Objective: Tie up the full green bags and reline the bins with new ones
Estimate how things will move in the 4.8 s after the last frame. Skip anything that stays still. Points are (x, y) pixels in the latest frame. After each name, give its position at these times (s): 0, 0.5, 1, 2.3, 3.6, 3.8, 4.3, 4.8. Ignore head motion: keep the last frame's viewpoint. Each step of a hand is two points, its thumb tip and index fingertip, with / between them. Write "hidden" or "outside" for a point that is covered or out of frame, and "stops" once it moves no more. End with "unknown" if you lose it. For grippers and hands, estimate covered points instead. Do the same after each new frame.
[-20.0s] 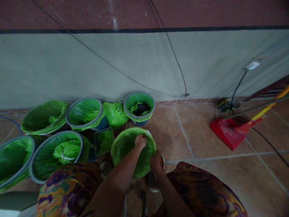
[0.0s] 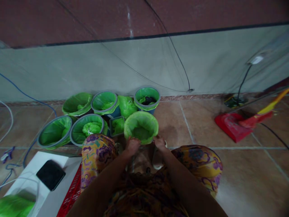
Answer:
left hand: (139, 145)/(140, 146) (152, 143)/(151, 139) (140, 144)/(142, 146) unknown

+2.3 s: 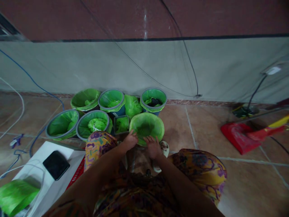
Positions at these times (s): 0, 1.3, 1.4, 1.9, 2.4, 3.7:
right hand: (148, 145)/(145, 139) (151, 148)/(147, 140) (153, 146)/(150, 138) (153, 147)/(151, 147) (149, 149)/(148, 147) (148, 150)/(146, 144)

